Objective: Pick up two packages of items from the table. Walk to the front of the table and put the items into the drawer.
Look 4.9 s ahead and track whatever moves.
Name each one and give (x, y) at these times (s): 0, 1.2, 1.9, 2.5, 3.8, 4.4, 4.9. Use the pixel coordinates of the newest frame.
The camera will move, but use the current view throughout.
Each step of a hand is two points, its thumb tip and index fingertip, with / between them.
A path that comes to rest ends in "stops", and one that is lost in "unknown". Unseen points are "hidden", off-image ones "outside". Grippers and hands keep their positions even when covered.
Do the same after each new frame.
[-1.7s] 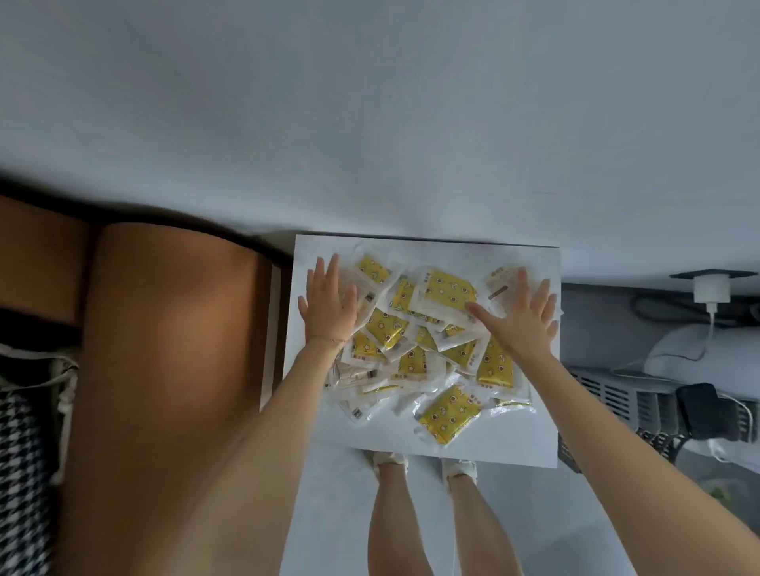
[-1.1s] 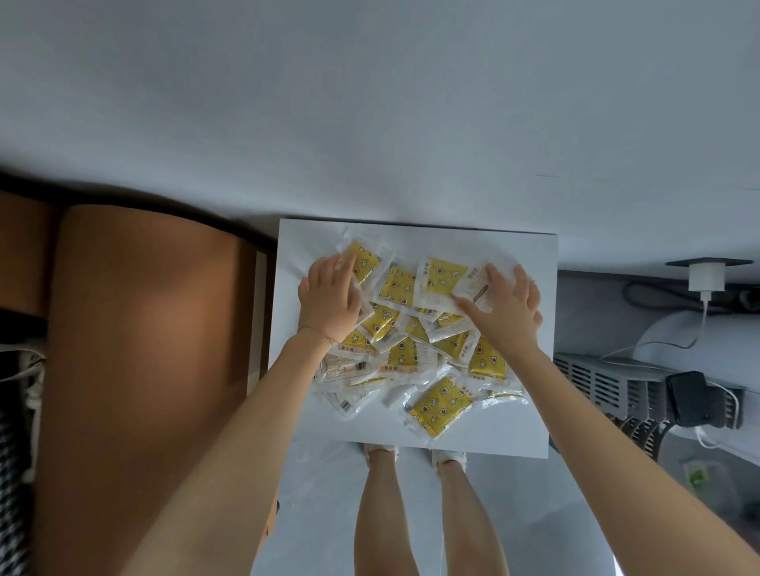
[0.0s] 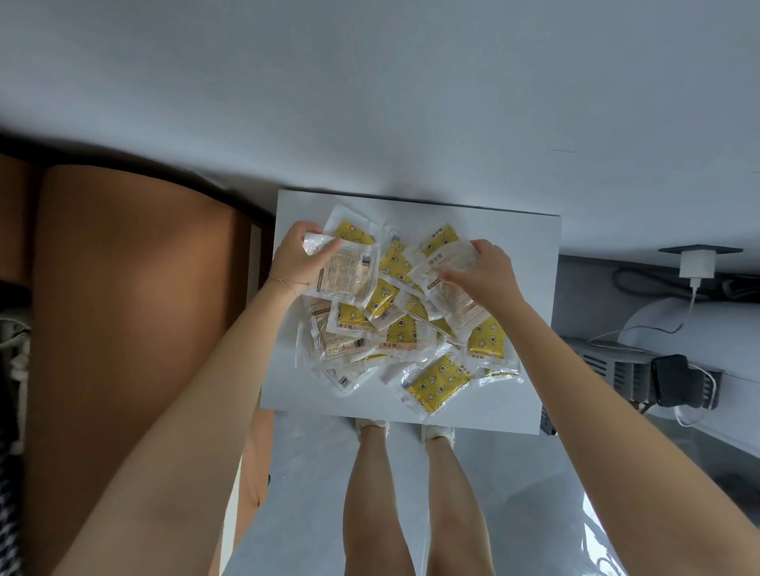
bunch of beige-backed snack packets: (344, 264) (339, 276) outside outside outside outside outside
bunch of beige-backed snack packets: (450, 280) (450, 299) (355, 564) outside outside outside outside
left hand: (341, 242)/(323, 232) (337, 275)/(314, 261) outside outside outside outside outside
right hand: (434, 275)/(458, 252) (453, 284)/(457, 277) outside/(359, 556) outside outside outside outside

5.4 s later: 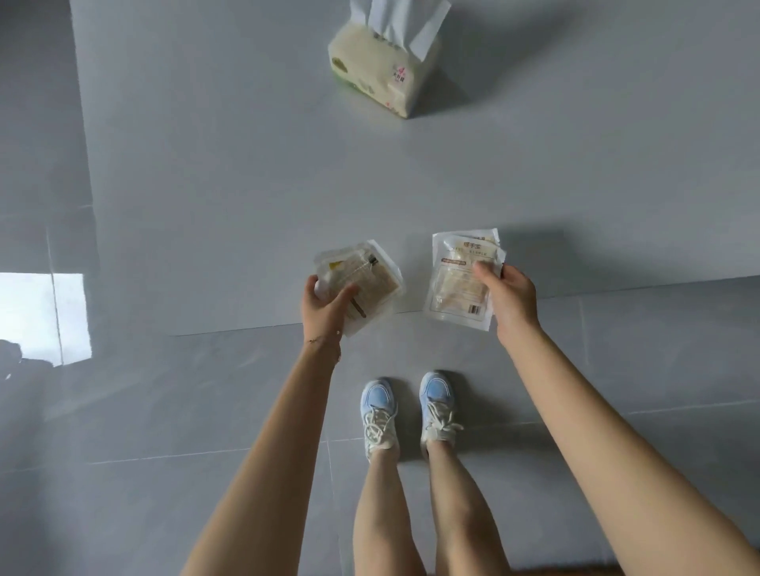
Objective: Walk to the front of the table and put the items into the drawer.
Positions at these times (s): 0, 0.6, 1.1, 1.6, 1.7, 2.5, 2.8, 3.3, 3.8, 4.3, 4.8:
bunch of beige-backed snack packets: (360, 283) (359, 256) (359, 257) (359, 257) (359, 257) (359, 257) (359, 257) (359, 257) (369, 264) (374, 364) (363, 337)
bunch of beige-backed snack packets: (464, 279) (446, 245) (445, 242) (445, 242) (445, 242) (445, 242) (445, 242) (445, 245) (433, 254) (439, 361) (421, 332)
white drawer with wood-grain bottom: hidden hidden hidden (454, 299) (458, 300) (469, 347) (459, 347) stops
left hand: (354, 286)/(338, 283) (356, 274)/(324, 251) (382, 363)/(363, 327) (388, 368)/(366, 332) (388, 368)/(367, 330) (394, 382)/(377, 342) (386, 363)/(364, 322) (359, 278)/(325, 242) (367, 282)/(337, 249) (367, 377)/(361, 358) (354, 346)/(344, 334)
right hand: (475, 266)/(476, 270) (462, 257)/(487, 240) (446, 335)/(460, 303) (428, 329)/(445, 299) (427, 337)/(446, 310) (430, 432)/(451, 402) (425, 429)/(441, 399) (442, 258)/(484, 222) (430, 265)/(443, 253) (445, 371)/(449, 372) (426, 337)/(433, 334)

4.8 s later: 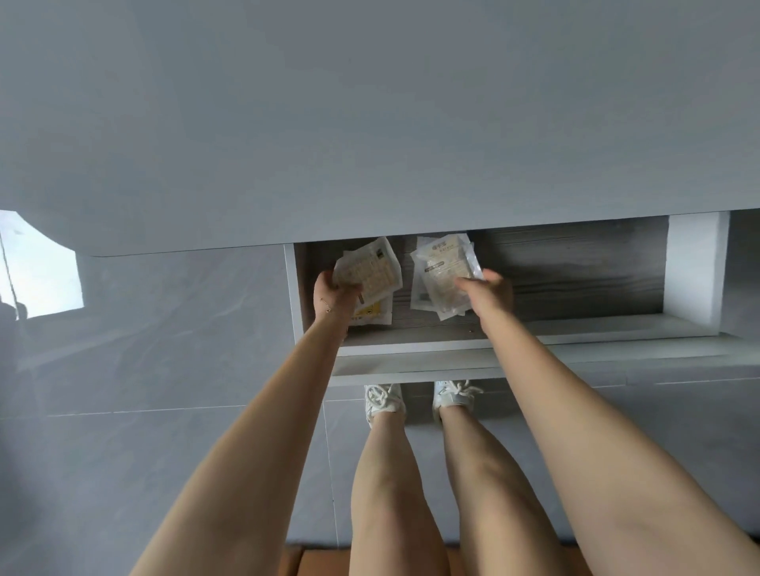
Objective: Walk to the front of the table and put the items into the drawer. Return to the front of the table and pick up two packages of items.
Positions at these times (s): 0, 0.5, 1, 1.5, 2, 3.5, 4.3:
left hand: (358, 288)/(345, 272) (372, 332)/(338, 283) unknown
right hand: (453, 279)/(461, 277) (477, 288)/(506, 230) unknown

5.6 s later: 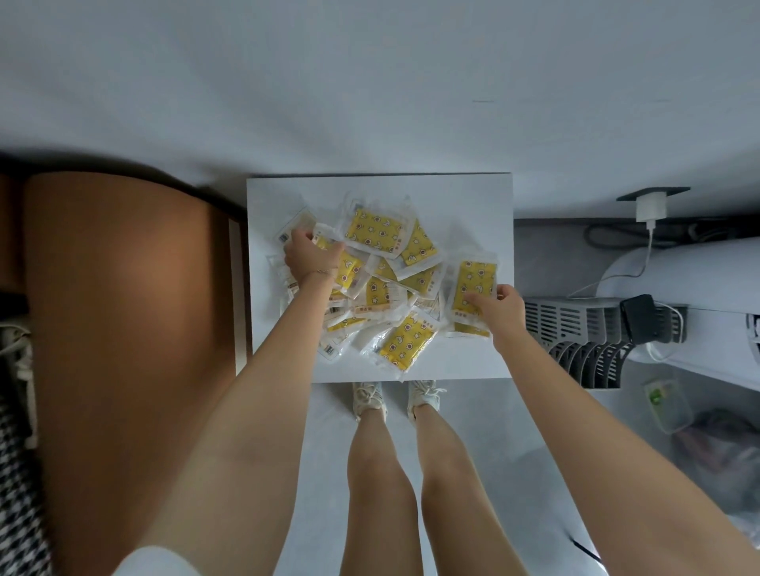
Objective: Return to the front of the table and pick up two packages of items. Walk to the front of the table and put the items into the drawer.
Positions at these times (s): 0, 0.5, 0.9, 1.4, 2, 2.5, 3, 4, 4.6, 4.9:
bunch of yellow snack packets: (362, 243) (362, 243) (376, 228) (343, 259) (349, 266) (336, 300) (251, 399) outside outside outside
bunch of yellow snack packets: (473, 291) (467, 277) (479, 274) (466, 281) (426, 286) (418, 305) (361, 371) outside outside outside
left hand: (342, 240)/(317, 235) (359, 211)/(326, 213) (359, 214)/(346, 228) (327, 270)/(312, 244) (335, 275)/(326, 270) (324, 322)/(319, 315) (245, 446)/(233, 408) outside outside outside
right hand: (465, 296)/(480, 294) (461, 284)/(467, 272) (471, 278)/(478, 271) (459, 285)/(466, 277) (421, 296)/(424, 287) (411, 314)/(416, 304) (357, 392)/(375, 362) outside outside outside

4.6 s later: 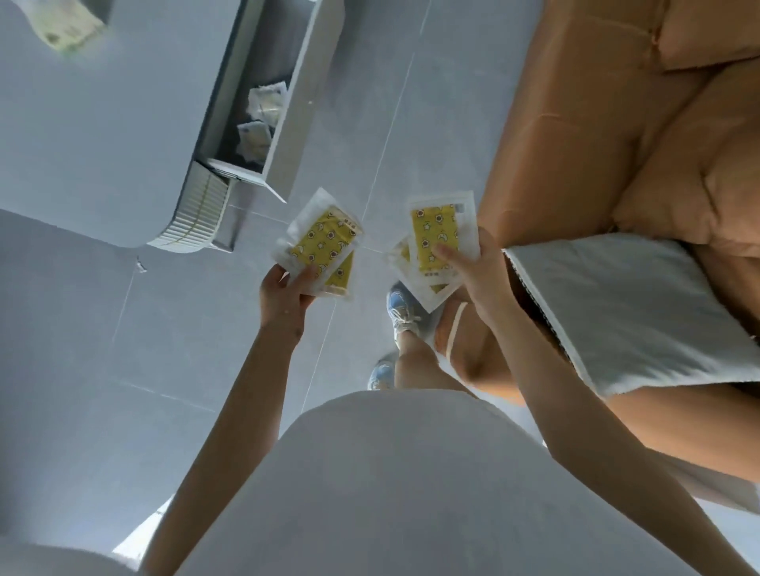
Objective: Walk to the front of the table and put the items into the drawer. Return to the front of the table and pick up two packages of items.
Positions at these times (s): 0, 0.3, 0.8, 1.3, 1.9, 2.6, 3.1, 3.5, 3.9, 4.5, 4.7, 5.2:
bunch of yellow snack packets: (323, 246) (270, 164) (188, 74) (182, 20) (244, 110) (242, 108) (242, 122) (242, 122) hidden hidden hidden hidden
bunch of yellow snack packets: (437, 243) (405, 138) outside outside (259, 46) (253, 65) outside hidden hidden hidden hidden hidden
left hand: (318, 271)/(312, 257) (272, 194)/(265, 183) (190, 96)/(184, 95) (180, 32)/(177, 41) (239, 117)/(240, 127) (246, 112)/(233, 129) (197, 6)/(152, 29) (177, 67)/(133, 107) (195, 263)/(163, 316) (294, 529)/outside outside outside
right hand: (432, 248)/(445, 237) (402, 139)/(409, 125) outside outside (261, 49)/(262, 46) (258, 64)/(254, 49) outside (162, 18)/(107, 17) (165, 219)/(110, 238) (228, 513)/(189, 558) outside outside

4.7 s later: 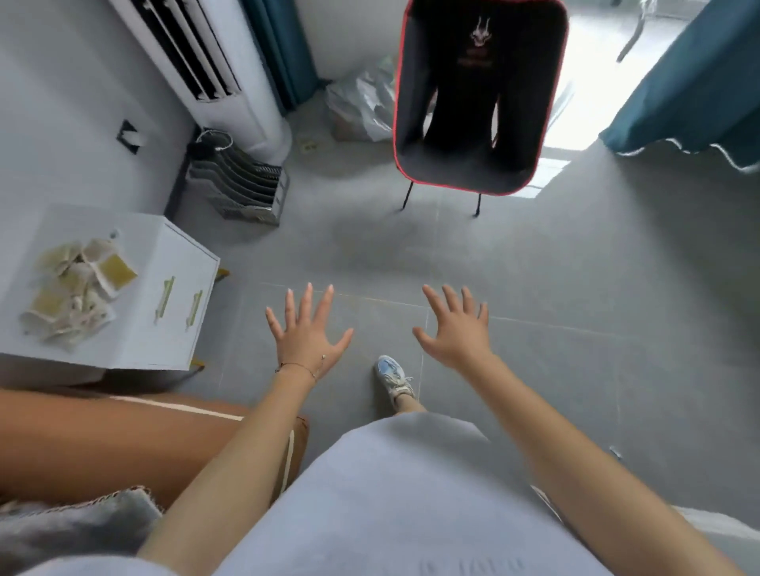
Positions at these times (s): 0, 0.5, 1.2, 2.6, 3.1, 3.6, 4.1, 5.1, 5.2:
bunch of yellow snack packets: (47, 305) (47, 305) (47, 305) (45, 303) (54, 313) (44, 312) (37, 309) (33, 377) (58, 408)
bunch of yellow snack packets: (61, 255) (61, 255) (61, 255) (52, 262) (62, 257) (79, 254) (60, 251) outside (1, 355)
left hand: (350, 327)/(329, 284) (223, 252)/(178, 232) (20, 230)/outside (40, 301)/(47, 321) (61, 314)/(59, 327) (52, 312)/(48, 322) (44, 310)/(38, 321) (50, 367)/(39, 389) (74, 395)/(68, 417)
right hand: (416, 326)/(428, 284) (276, 228)/(265, 190) (50, 184)/(31, 157) (54, 253)/(59, 244) (66, 250)/(63, 254) (88, 244)/(76, 251) (56, 249)/(46, 247) outside outside

